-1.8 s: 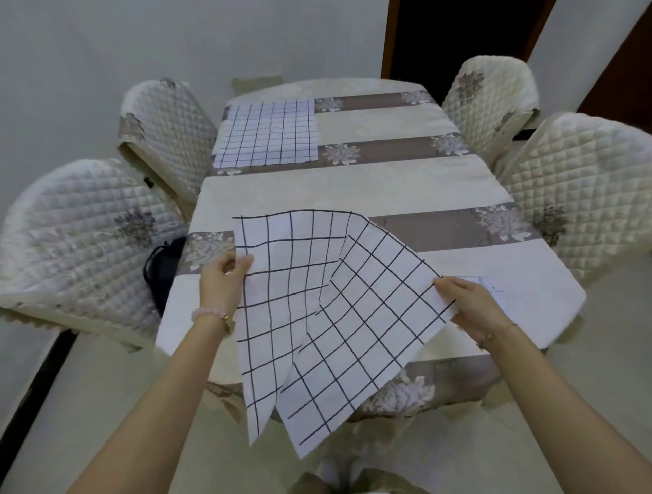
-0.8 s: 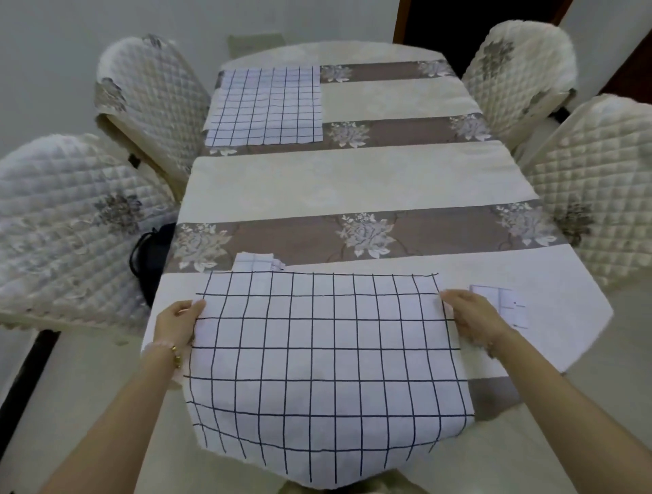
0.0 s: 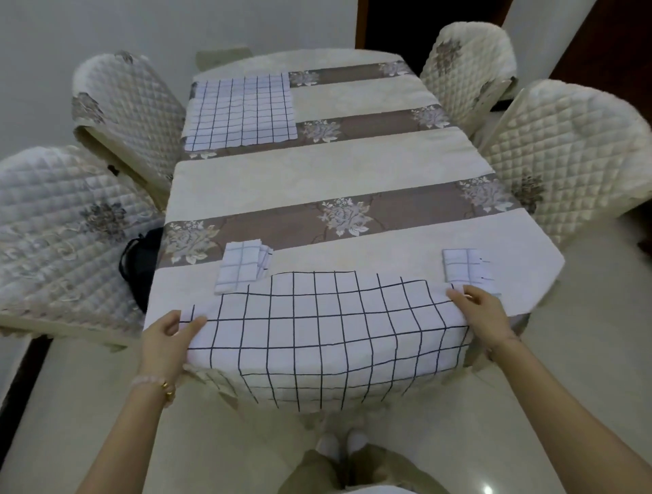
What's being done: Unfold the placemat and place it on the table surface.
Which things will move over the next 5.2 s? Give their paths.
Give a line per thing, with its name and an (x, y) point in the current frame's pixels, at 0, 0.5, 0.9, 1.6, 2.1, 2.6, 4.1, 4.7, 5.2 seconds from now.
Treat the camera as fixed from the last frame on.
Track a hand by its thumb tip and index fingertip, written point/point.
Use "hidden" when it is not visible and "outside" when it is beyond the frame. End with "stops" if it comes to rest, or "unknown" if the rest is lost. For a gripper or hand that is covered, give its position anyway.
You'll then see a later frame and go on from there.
white grid-patterned placemat: (326, 338) (454, 344) (612, 420) outside outside outside (471, 6) (420, 47) (379, 87)
left hand: (206, 318)/(189, 336) (353, 258)/(353, 257) (559, 308)/(548, 309) outside outside outside/(649, 101) (474, 4)/(468, 3) (422, 54)/(420, 56) (381, 107)/(376, 126)
right hand: (442, 287)/(453, 311) outside outside outside outside outside outside (374, 16)/(376, 16) (346, 52)/(341, 57)

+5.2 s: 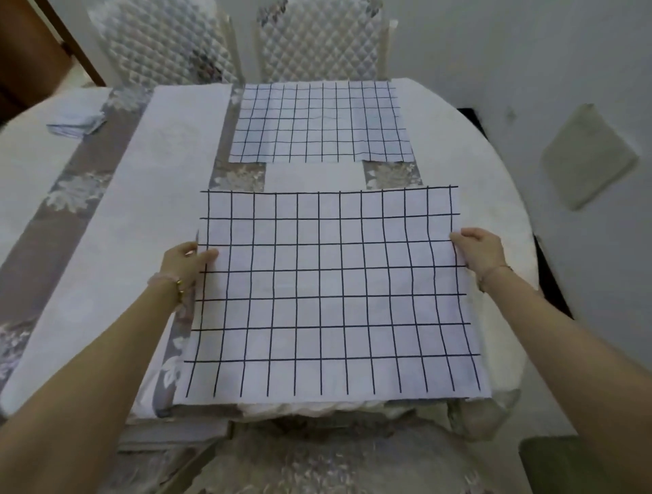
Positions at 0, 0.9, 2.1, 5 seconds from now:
left hand: (219, 249)/(199, 244) (211, 263)/(200, 249) (227, 303)/(234, 296) outside
right hand: (450, 233)/(455, 232) (442, 252)/(447, 243) (412, 306)/(400, 308) unknown

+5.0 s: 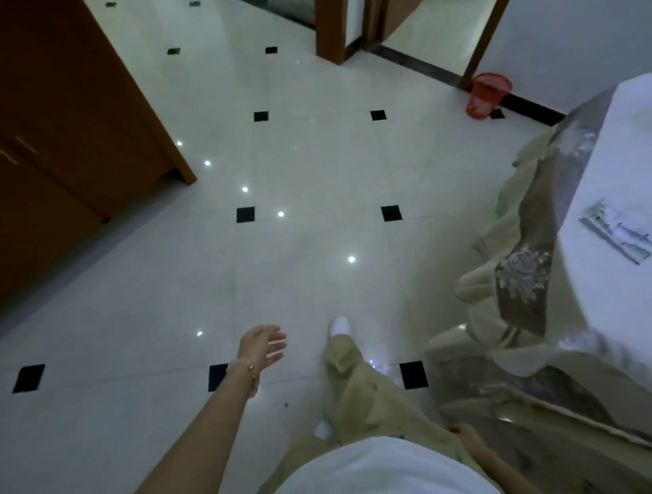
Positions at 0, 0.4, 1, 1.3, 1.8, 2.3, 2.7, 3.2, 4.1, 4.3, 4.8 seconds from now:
white grid-patterned placemat: (621, 230) (621, 230) (621, 230) (621, 230) (621, 230) (621, 230) (619, 239) (641, 183) outside outside outside

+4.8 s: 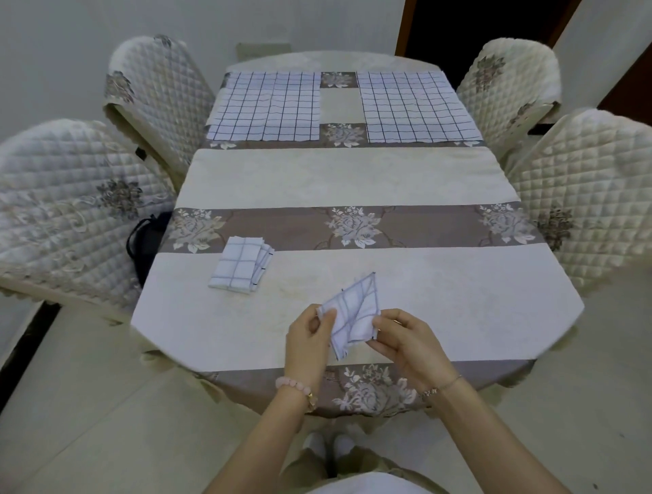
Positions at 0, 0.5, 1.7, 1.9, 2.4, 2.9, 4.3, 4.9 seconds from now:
white grid-patterned placemat: (352, 313) (353, 326) (357, 334) (355, 328) (356, 341) (364, 359) (359, 323) (362, 341)
left hand: (337, 309)/(331, 332) (328, 318)/(332, 325) (319, 323)/(302, 296) (385, 351)/(372, 318) (320, 310)/(320, 316) (300, 294)/(294, 312) (350, 329)/(350, 323) (305, 324)/(306, 329)
right hand: (371, 320)/(374, 321) (376, 318)/(365, 316) (387, 322)/(383, 324) (374, 317)/(375, 328) (389, 314)/(383, 315) (403, 299)/(397, 301) (346, 335)/(342, 319) (391, 315)/(389, 309)

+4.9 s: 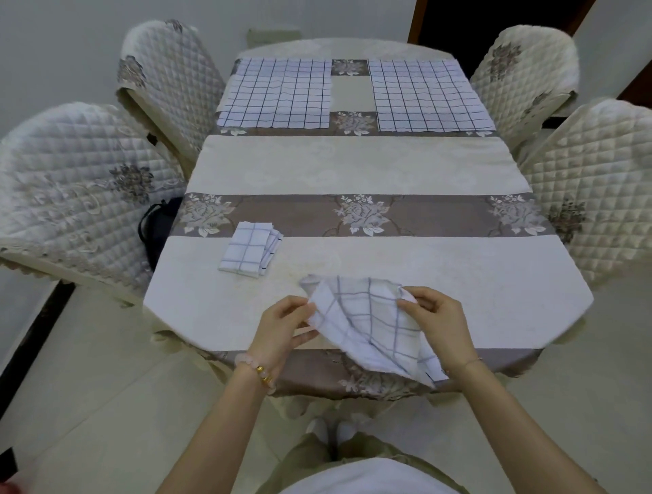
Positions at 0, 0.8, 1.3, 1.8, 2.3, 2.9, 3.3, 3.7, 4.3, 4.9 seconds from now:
white grid-patterned placemat: (370, 324) (344, 306) (332, 290) (332, 310) (348, 327) (338, 342) (342, 333) (341, 330) (409, 307) (616, 461)
left hand: (314, 306)/(315, 310) (251, 261)/(256, 267) (372, 319)/(375, 305) (385, 308)/(388, 315) (248, 243)/(245, 253) (224, 280)/(221, 286) (230, 330)/(227, 334) (224, 315)/(211, 328) (279, 242)/(272, 259) (507, 315)/(485, 328)
right hand: (399, 300)/(397, 293) (434, 289)/(433, 290) (404, 327)/(403, 333) (406, 319)/(398, 320) (488, 294)/(476, 303) (450, 343)/(449, 348) (464, 335)/(462, 343) (468, 329)/(467, 342) (609, 333)/(601, 327) outside

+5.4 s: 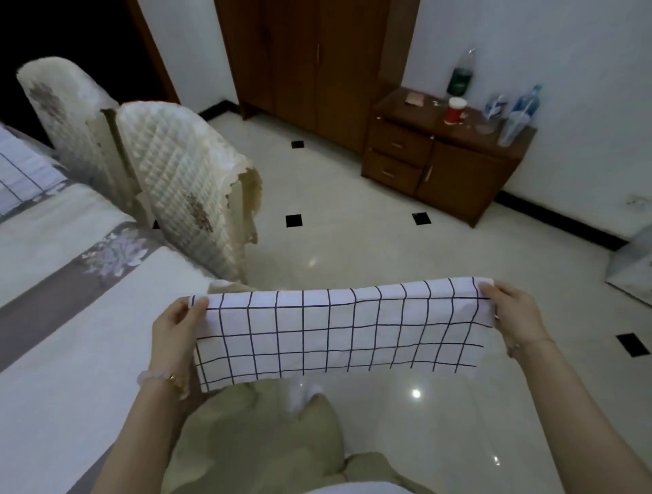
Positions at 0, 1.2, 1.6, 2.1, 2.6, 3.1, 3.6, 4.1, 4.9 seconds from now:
white grid-patterned placemat: (341, 326) (276, 144) (240, 126) (182, 137) (33, 176) (81, 253) (99, 262) (93, 266) (80, 282)
left hand: (207, 300)/(211, 310) (247, 190)/(254, 198) (253, 195)/(254, 175) (180, 197)/(181, 199) (57, 255)/(37, 280) (103, 336)/(96, 368) (127, 345)/(128, 360) (76, 371)/(85, 391) (66, 380)/(73, 389)
right hand: (479, 288)/(472, 288) (276, 94)/(277, 100) (179, 79)/(178, 83) (84, 84)/(87, 87) outside outside (6, 227)/(2, 235) outside outside

